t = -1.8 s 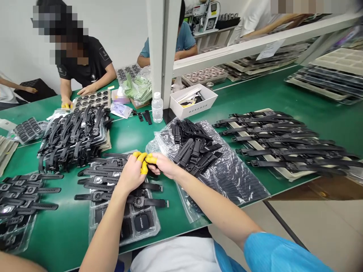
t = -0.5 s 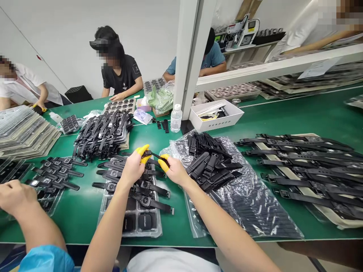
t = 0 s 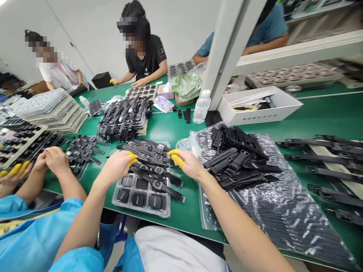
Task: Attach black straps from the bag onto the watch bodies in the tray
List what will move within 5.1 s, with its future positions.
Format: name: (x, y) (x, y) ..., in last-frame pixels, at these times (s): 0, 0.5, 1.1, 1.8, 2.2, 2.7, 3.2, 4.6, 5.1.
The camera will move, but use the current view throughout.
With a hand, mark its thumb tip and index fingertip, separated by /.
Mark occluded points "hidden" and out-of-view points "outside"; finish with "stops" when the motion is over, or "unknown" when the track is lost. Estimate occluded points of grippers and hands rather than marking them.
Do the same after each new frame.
left hand: (129, 161)/(135, 160) (131, 179)/(133, 180) (124, 183)/(127, 178) (123, 184)/(128, 179) (171, 214)/(179, 211) unknown
right hand: (169, 157)/(168, 161) (177, 158)/(176, 159) (177, 153)/(175, 153) (191, 146)/(192, 140) (233, 155)/(241, 148) (235, 156)/(242, 149) (236, 157)/(243, 150) unknown

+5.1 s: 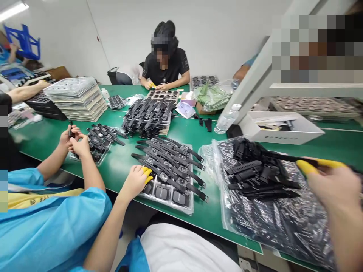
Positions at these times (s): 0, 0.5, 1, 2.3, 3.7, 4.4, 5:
black square watch body: (147, 187) (144, 179) (194, 137) (204, 144) stops
black perforated strap: (289, 159) (260, 147) (206, 160) (208, 156) (209, 154) (205, 157) (202, 157)
black buckle strap: (306, 162) (264, 142) (206, 166) (210, 160) (211, 158) hidden hidden
left hand: (149, 177)/(151, 173) (143, 175)/(145, 172) (192, 145)/(193, 138) (194, 148)/(206, 143) (197, 150)/(202, 149) (197, 148)/(201, 144) (203, 148)/(205, 144)
right hand: (296, 163)/(305, 162) (249, 137)/(249, 142) (200, 145)/(201, 150) (206, 147)/(204, 150) (208, 144)/(206, 145) (204, 145)/(202, 146) (197, 146)/(199, 146)

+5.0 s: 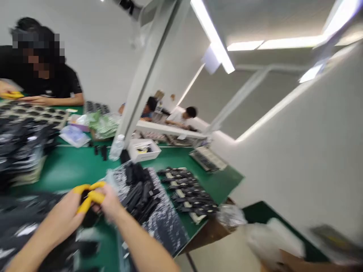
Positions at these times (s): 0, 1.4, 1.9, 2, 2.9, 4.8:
black square watch body: (86, 195) (62, 186) (65, 187) (82, 191) (89, 196) (65, 206)
black perforated strap: (93, 209) (84, 199) (84, 207) (90, 216) (87, 219) hidden
black buckle strap: hidden (99, 207) (100, 196) (101, 197) (97, 207) (84, 198)
left hand: (92, 197)/(96, 189) (77, 179)/(69, 176) (76, 182)/(72, 178) (87, 192)/(88, 183) (79, 203)/(95, 188) (63, 214)/(70, 199)
right hand: (84, 198)/(90, 191) (90, 200)/(89, 211) (93, 195)/(99, 192) (94, 194)/(99, 192) (91, 198)/(95, 200) (90, 198)/(89, 202)

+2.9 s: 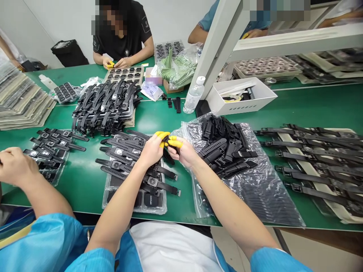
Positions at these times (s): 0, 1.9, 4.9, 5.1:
black square watch body: (166, 140) (151, 144) (112, 181) (112, 181)
black perforated strap: (166, 155) hidden (99, 175) (99, 175)
black buckle strap: (173, 149) (162, 141) (127, 185) (127, 185)
left hand: (159, 144)/(169, 134) (150, 148)/(153, 139) (139, 219)/(155, 209) (145, 209)/(153, 206)
right hand: (167, 141)/(170, 144) (167, 141)/(166, 144) (200, 130)/(202, 125) (209, 132)/(208, 129)

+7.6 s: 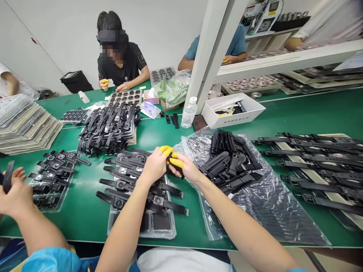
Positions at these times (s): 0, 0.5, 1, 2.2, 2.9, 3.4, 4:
black square watch body: (168, 155) (169, 157) (169, 154) (170, 155) (139, 143) (168, 154) (171, 153)
black perforated strap: (177, 167) (178, 166) (177, 164) (177, 165) (156, 152) (170, 168) (172, 170)
black buckle strap: (180, 172) (181, 172) (180, 170) (180, 171) (173, 165) (176, 164) (178, 162)
left hand: (162, 159)/(173, 150) (162, 161)/(174, 150) (163, 158)/(172, 148) (167, 159)/(172, 154) (145, 139)/(139, 142) (163, 160)/(173, 149) (166, 157)/(174, 148)
right hand: (169, 159)/(170, 162) (170, 159)/(171, 163) (172, 154)/(173, 156) (171, 153)/(173, 152) (167, 155)/(169, 165) (169, 158)/(170, 160) (172, 154)/(175, 157)

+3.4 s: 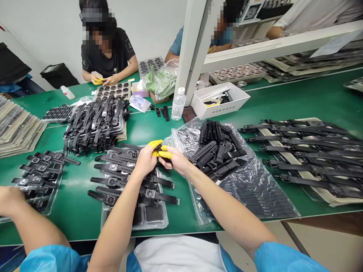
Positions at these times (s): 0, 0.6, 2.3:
left hand: (154, 154)/(163, 142) (156, 151)/(164, 141) (129, 182)/(133, 183)

